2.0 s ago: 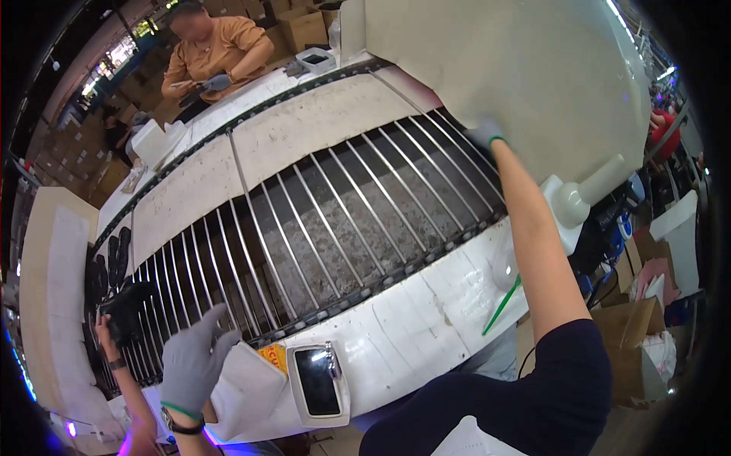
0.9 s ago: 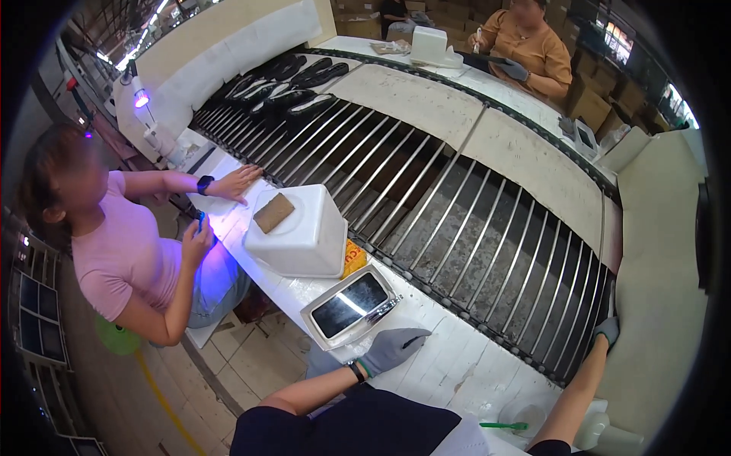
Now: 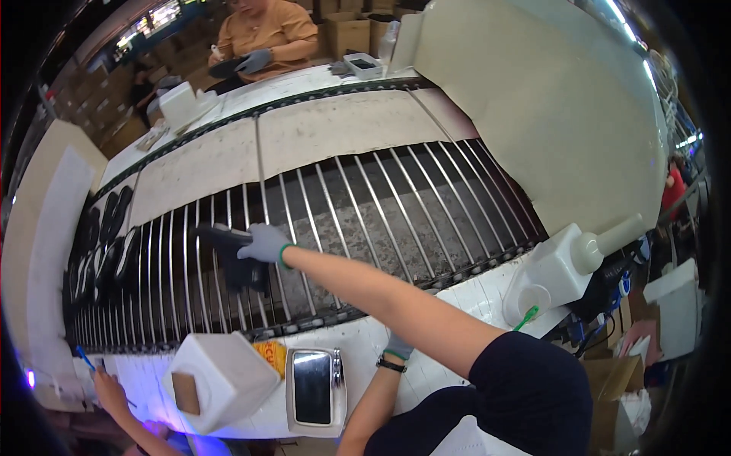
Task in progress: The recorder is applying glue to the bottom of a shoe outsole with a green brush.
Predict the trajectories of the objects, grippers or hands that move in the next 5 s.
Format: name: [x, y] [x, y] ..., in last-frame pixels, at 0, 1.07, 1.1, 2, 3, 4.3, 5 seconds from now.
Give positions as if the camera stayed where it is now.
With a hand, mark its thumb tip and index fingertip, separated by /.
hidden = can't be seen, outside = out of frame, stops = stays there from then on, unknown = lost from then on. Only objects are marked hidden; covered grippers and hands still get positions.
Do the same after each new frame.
black ankle boot with white underside: [238, 255] [165, 447] stops
black ankle boot with white underside: hidden [532, 181] [532, 181] [394, 312] [374, 412] [426, 389] [441, 393]
green brush: [525, 319] [525, 319] [525, 319] [525, 319] [536, 312] [462, 422] [447, 322]
left hand: [422, 311]/[419, 289] [429, 319]/[428, 306] [429, 319]/[428, 306] [429, 326]/[395, 300] [406, 405]/[372, 397] [427, 396]/[390, 380] [448, 387]/[425, 395]
right hand: [239, 259]/[251, 240] [529, 181]/[538, 160] [529, 181]/[538, 160] [457, 308]/[434, 263] [543, 323]/[544, 310] [480, 416]/[473, 408] [466, 330]/[462, 321]

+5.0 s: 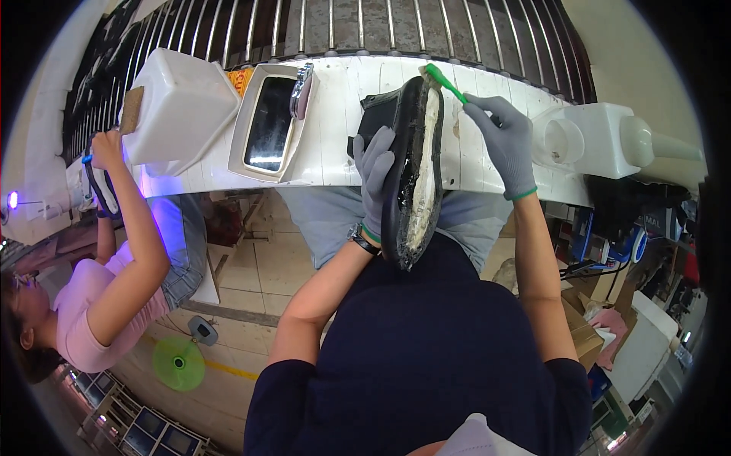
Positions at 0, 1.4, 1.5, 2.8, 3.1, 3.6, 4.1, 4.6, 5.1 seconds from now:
black ankle boot with white underside: [411, 171] [405, 167] [404, 169] [423, 135] [420, 123] [380, 87] [372, 132] [409, 143] [441, 148]
green brush: [448, 85] [424, 224] [425, 232] [451, 139] [458, 79] [474, 124] [551, 154] [568, 116] [495, 132]
left hand: [425, 175]/[388, 155] [438, 197]/[385, 142] [441, 202]/[389, 143] [418, 189]/[437, 120] [406, 173]/[435, 100] [379, 124]/[377, 75] [345, 90]/[375, 92] [373, 96]/[404, 98] [425, 121]/[425, 96]
right hand: [471, 110]/[469, 99] [458, 232]/[450, 214] [457, 236]/[448, 221] [517, 157]/[512, 133] [520, 95]/[512, 72] [507, 133]/[505, 124] [556, 172]/[559, 172] [563, 147]/[550, 129] [527, 159]/[524, 130]

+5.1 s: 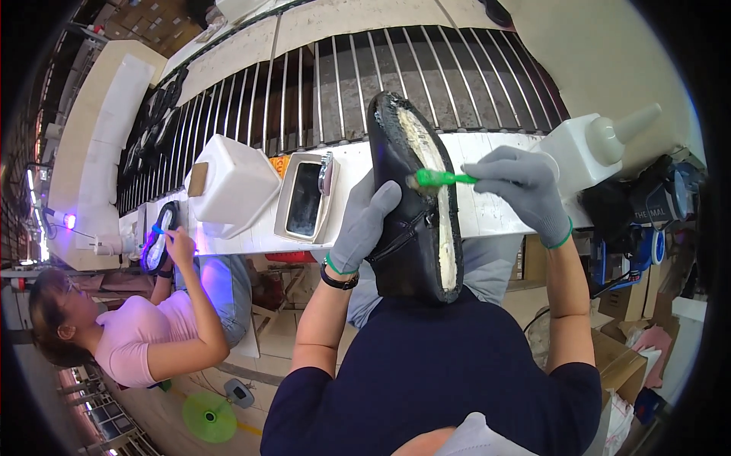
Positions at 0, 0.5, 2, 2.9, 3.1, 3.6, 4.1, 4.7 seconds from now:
black ankle boot with white underside: [416, 199] [419, 199] [416, 210] [410, 209] [413, 215] [434, 246] [433, 266] [434, 253]
green brush: [448, 178] [432, 106] [445, 179] [458, 244] [464, 249] [461, 239] [458, 225] [446, 206]
left hand: [395, 182]/[403, 165] [416, 201]/[408, 166] [404, 195]/[407, 174] [384, 167]/[402, 175] [392, 165]/[413, 179] [434, 189]/[458, 200] [449, 262]/[470, 268] [450, 236]/[467, 225]
right hand: [479, 191]/[468, 170] [470, 119]/[458, 105] [486, 178]/[472, 163] [490, 237]/[476, 222] [493, 239]/[478, 226] [489, 231]/[470, 217] [481, 215]/[461, 203] [476, 207]/[460, 190]

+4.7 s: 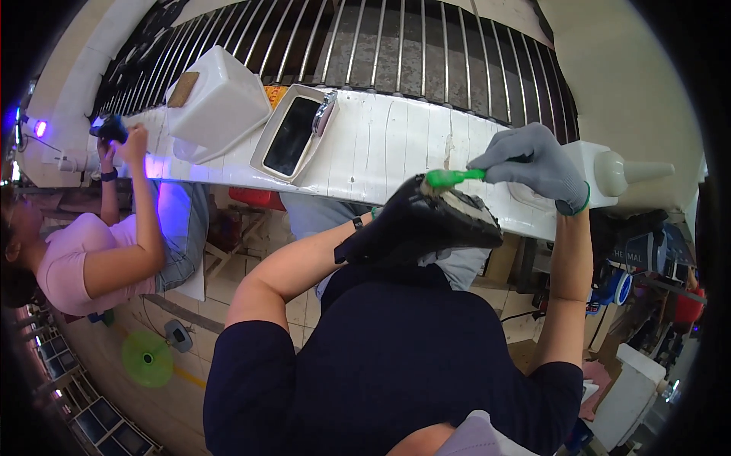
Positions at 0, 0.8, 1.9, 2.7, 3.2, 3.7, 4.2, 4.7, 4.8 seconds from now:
black ankle boot with white underside: [423, 223] [379, 145] [393, 174] [329, 87] [166, 76] [113, 81] [141, 21] hidden hidden
green brush: [457, 177] [522, 106] [428, 164] [481, 150] [557, 171] [556, 166] [509, 194] [512, 188] [512, 188]
left hand: [446, 210]/[462, 205] [411, 165]/[388, 130] [399, 192]/[379, 173] [356, 107]/[328, 84] [119, 84]/[142, 53] [116, 101]/[123, 81] [214, 124]/[236, 99] [358, 181]/[350, 195] [378, 175]/[372, 184]
right hand: [488, 186]/[476, 165] [529, 135]/[531, 121] [445, 187]/[440, 178] [486, 175]/[478, 166] [548, 194]/[544, 183] [548, 190]/[544, 183] [500, 201]/[494, 199] [445, 188]/[443, 185] [420, 154]/[417, 146]

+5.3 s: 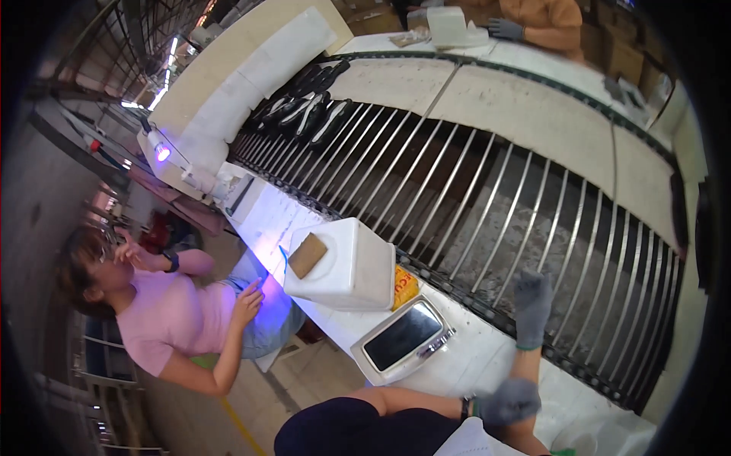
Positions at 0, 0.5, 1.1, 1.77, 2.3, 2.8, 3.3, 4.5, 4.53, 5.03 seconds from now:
left hand: [533, 410]/[529, 408] [511, 374]/[514, 377] [505, 358]/[510, 366] [506, 354]/[511, 367] [511, 365]/[513, 381] [533, 361]/[534, 369] outside/[268, 454] [490, 324]/[486, 296] [498, 331]/[498, 305] [529, 392]/[537, 376]
right hand: [545, 273]/[526, 267] [485, 332]/[470, 339] [497, 344]/[471, 330] [500, 341]/[482, 336] [492, 340]/[476, 344] [493, 334]/[480, 351] [493, 376]/[475, 378] [464, 388]/[468, 376] [466, 383]/[471, 371] [469, 359]/[489, 339]

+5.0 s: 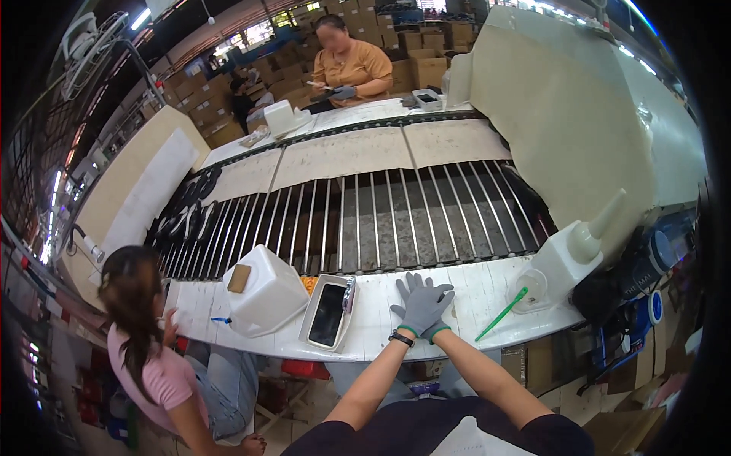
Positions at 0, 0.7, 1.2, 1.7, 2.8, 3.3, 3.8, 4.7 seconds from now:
left hand: [451, 298]/[448, 288] [441, 289]/[431, 282] [444, 282]/[439, 280] [407, 287]/[402, 278] [431, 371]/[425, 370] stops

